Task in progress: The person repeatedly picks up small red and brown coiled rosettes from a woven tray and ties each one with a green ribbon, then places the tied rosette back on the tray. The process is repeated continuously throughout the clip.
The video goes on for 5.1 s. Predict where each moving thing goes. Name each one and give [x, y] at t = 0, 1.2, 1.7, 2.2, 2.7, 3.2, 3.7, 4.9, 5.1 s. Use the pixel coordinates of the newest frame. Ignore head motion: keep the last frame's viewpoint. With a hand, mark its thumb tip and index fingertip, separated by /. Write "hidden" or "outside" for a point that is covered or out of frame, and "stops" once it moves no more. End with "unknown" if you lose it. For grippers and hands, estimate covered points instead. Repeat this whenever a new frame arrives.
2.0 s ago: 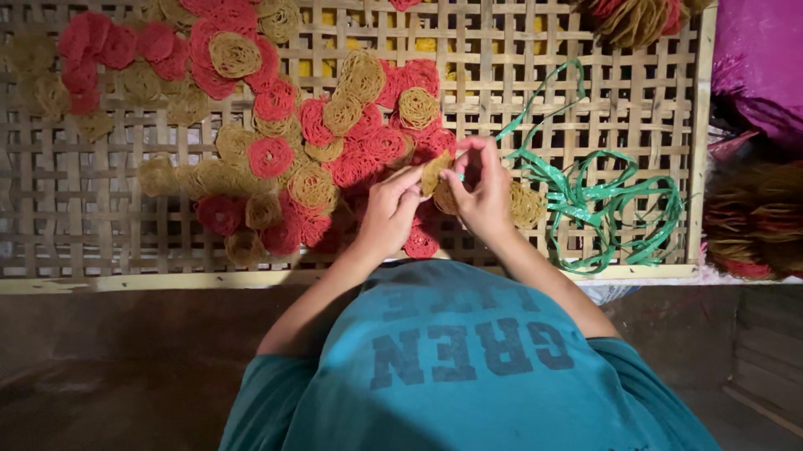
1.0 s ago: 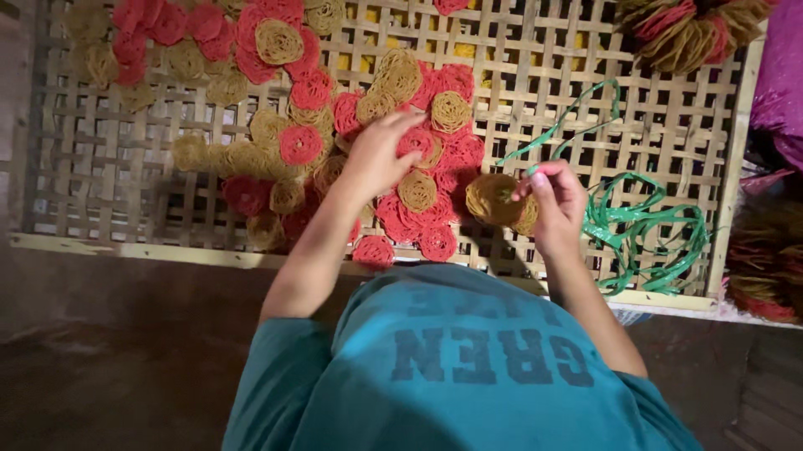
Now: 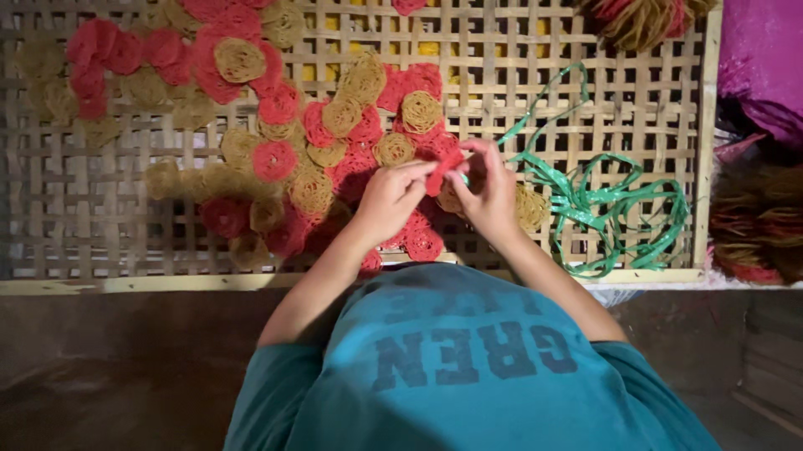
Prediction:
red coiled rosette: [443, 170] [452, 193] hidden hidden hidden hidden hidden hidden hidden
red coiled rosette: hidden [409, 138] [434, 161] [437, 161] [436, 166] [440, 171] [440, 178] [454, 207] [447, 208]
left hand: [423, 182]/[434, 164] [388, 130]/[387, 120] [421, 156]/[420, 144] [434, 166]/[439, 150] [440, 174]/[434, 156] [439, 177]/[437, 167] [439, 183]/[442, 172] [442, 198]/[444, 194] [440, 195]/[439, 192]
right hand: [452, 172]/[464, 151] [453, 172]/[453, 166] [452, 166]/[457, 162] [452, 166]/[458, 164] [450, 168]/[459, 165] [446, 179]/[454, 168] [446, 177]/[460, 171] [457, 192]/[457, 183] [456, 195]/[455, 187]

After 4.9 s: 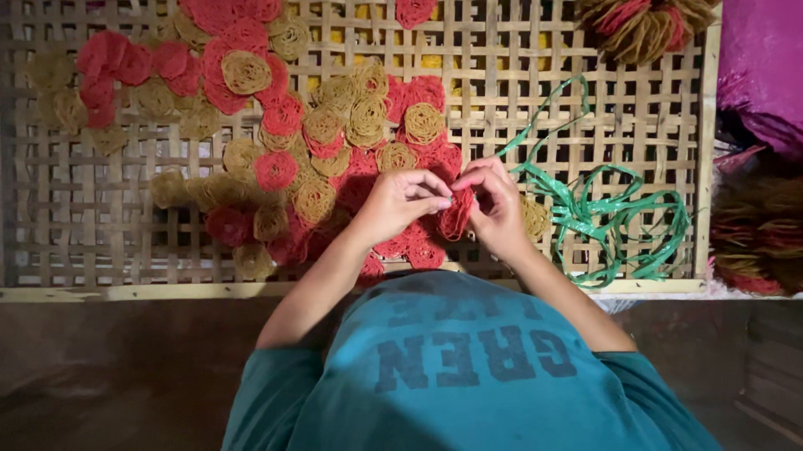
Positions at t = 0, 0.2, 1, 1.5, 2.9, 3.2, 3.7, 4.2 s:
green ribbon strung with rosettes: [529, 217] [529, 217] [486, 210] [509, 210] [467, 208] [471, 203] [508, 207] [511, 208]
red coiled rosette: [457, 212] [449, 213] [465, 191] hidden hidden hidden hidden hidden
red coiled rosette: hidden hidden hidden [398, 173] [438, 182] [454, 180] hidden hidden
left hand: [444, 203]/[446, 198] [442, 200]/[442, 197] [397, 215]/[404, 193] [377, 172]/[379, 171] [437, 176]/[440, 160] [413, 232]/[412, 208] [393, 177]/[394, 170] [408, 180]/[406, 169]
right hand: [459, 197]/[459, 187] [458, 200]/[458, 192] [505, 170]/[491, 169] [444, 190]/[444, 184] [464, 173]/[459, 174] [491, 165]/[481, 169] [443, 191]/[441, 185] [430, 188]/[433, 183]

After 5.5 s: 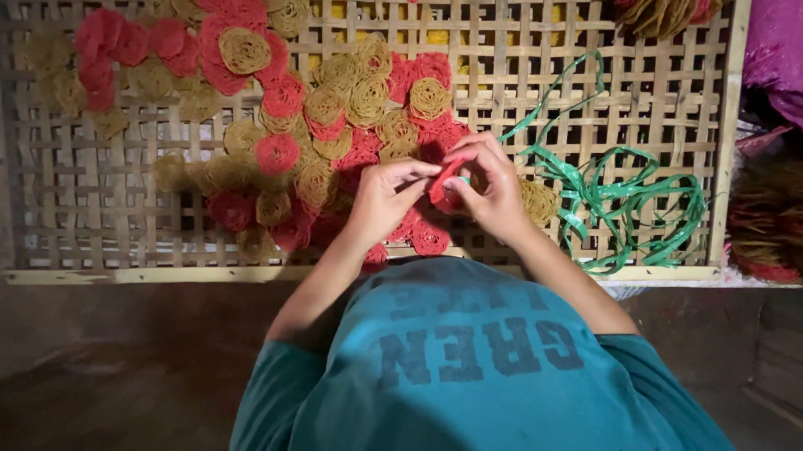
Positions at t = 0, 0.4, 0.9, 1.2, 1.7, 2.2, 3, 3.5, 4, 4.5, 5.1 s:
green ribbon strung with rosettes: [531, 200] [527, 194] [461, 199] [474, 188] [483, 186] [483, 142] [594, 16] [648, 24] [636, 15] [639, 10] [663, 14]
left hand: [426, 179]/[439, 165] [417, 155]/[423, 148] [426, 171]/[429, 140] [419, 172]/[429, 175] [386, 155]/[403, 154] [332, 115]/[342, 109] outside outside [470, 36]/[470, 28] [510, 33]/[512, 26] [530, 55]/[532, 50]
right hand: [448, 181]/[452, 162] [465, 197]/[443, 177] [433, 171]/[429, 164] [487, 117]/[475, 121] [560, 210]/[570, 202] [622, 161]/[622, 162] [745, 26]/[749, 23] [747, 12]/[748, 11] [733, 14]/[732, 11] outside [542, 49]/[550, 44]

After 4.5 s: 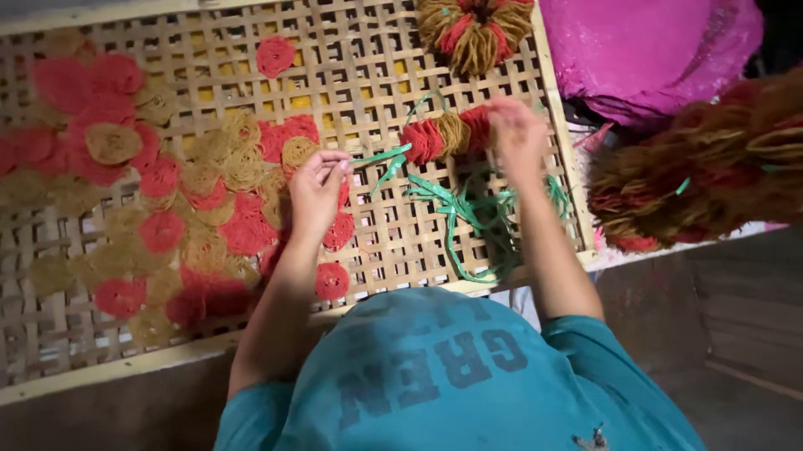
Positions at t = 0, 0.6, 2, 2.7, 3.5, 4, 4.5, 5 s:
green ribbon strung with rosettes: [454, 133] [471, 139] [469, 151] [471, 141] [480, 144] [482, 145] [476, 140] [470, 143]
brown coiled rosette: hidden hidden [291, 169] [370, 172] [379, 175] [378, 187] [374, 173] hidden
left hand: [347, 163]/[348, 157] [375, 175]/[377, 170] [276, 185]/[276, 168] [366, 184]/[364, 165] [363, 194]/[375, 171] [370, 190]/[375, 184] [374, 198]/[368, 178] [238, 191]/[208, 149]
right hand: [493, 114]/[488, 101] [376, 178]/[382, 173] [384, 172]/[388, 168] [379, 175]/[384, 170] [384, 179]/[387, 155] [383, 190]/[385, 165] [381, 177]/[387, 155] [390, 161]/[385, 157]

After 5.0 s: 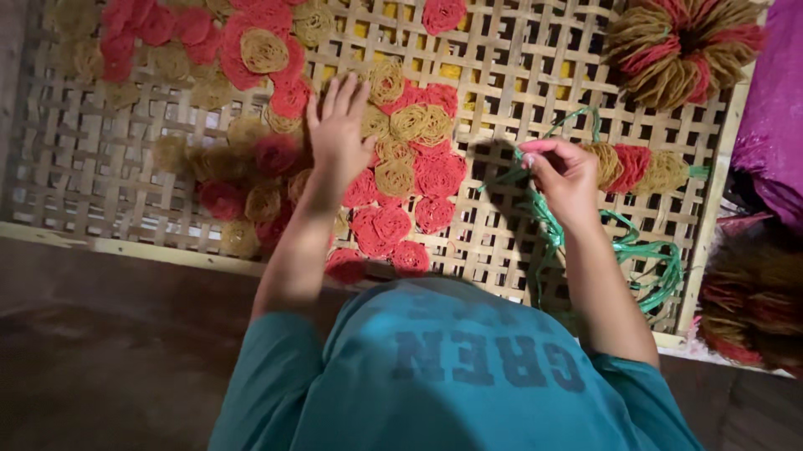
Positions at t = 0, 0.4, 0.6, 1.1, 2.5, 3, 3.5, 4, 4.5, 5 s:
green ribbon strung with rosettes: [625, 169] [633, 173] [637, 169] [635, 162] [602, 167] [618, 186] [606, 172] [601, 149] [625, 155] [640, 146]
brown coiled rosette: hidden [415, 86] [474, 138] [509, 161] hidden hidden hidden hidden hidden hidden
left hand: [369, 134]/[361, 85] [410, 90]/[414, 90] [455, 131]/[470, 128] [491, 172]/[510, 153] [253, 4]/outside outside [289, 89]/[277, 67] outside [379, 41]/[379, 17] [480, 140]/[491, 123]
right hand: [528, 157]/[526, 151] [533, 159]/[532, 152] [524, 160]/[525, 154] [513, 162]/[528, 142] [560, 169]/[557, 163] [570, 173]/[570, 172] [560, 175]/[560, 169] [566, 168]/[564, 163] [528, 166]/[526, 163] [529, 159]/[534, 153]

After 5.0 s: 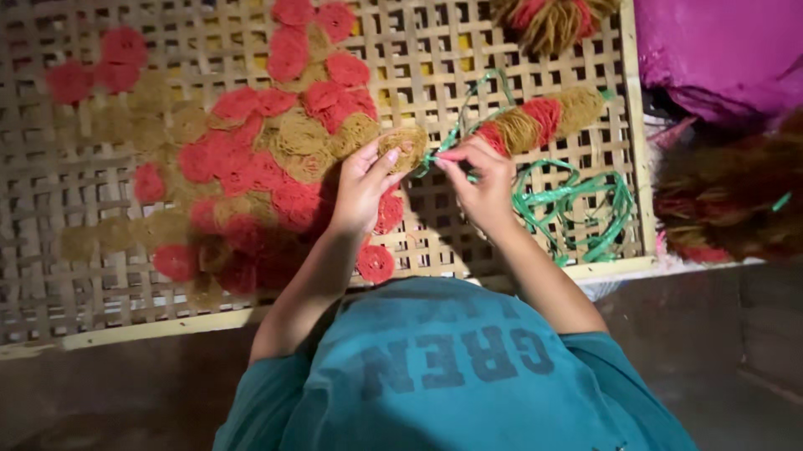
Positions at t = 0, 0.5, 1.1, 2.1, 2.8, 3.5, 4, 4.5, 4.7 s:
green ribbon strung with rosettes: [537, 121] [546, 125] [528, 135] [540, 128] [524, 138] [539, 140] [539, 129] stops
brown coiled rosette: [403, 148] [427, 153] [457, 172] hidden hidden hidden hidden hidden hidden
brown coiled rosette: hidden hidden hidden [386, 144] [437, 179] hidden hidden hidden hidden
brown coiled rosette: hidden hidden hidden hidden hidden hidden [349, 145] [408, 166] [413, 168]
left hand: [393, 154]/[400, 133] [422, 166]/[432, 144] [425, 157]/[426, 151] [375, 149]/[379, 135] [421, 172]/[422, 163] [317, 164]/[312, 136] [322, 155]/[327, 139] [394, 167]/[403, 154] [401, 169]/[406, 155]
right hand: [441, 162]/[443, 155] [439, 162]/[444, 154] [476, 167]/[463, 159] [431, 162]/[434, 158] [454, 171]/[445, 156] [461, 161]/[459, 160] [444, 167]/[443, 166] [430, 167]/[436, 164] [426, 169]/[433, 165]

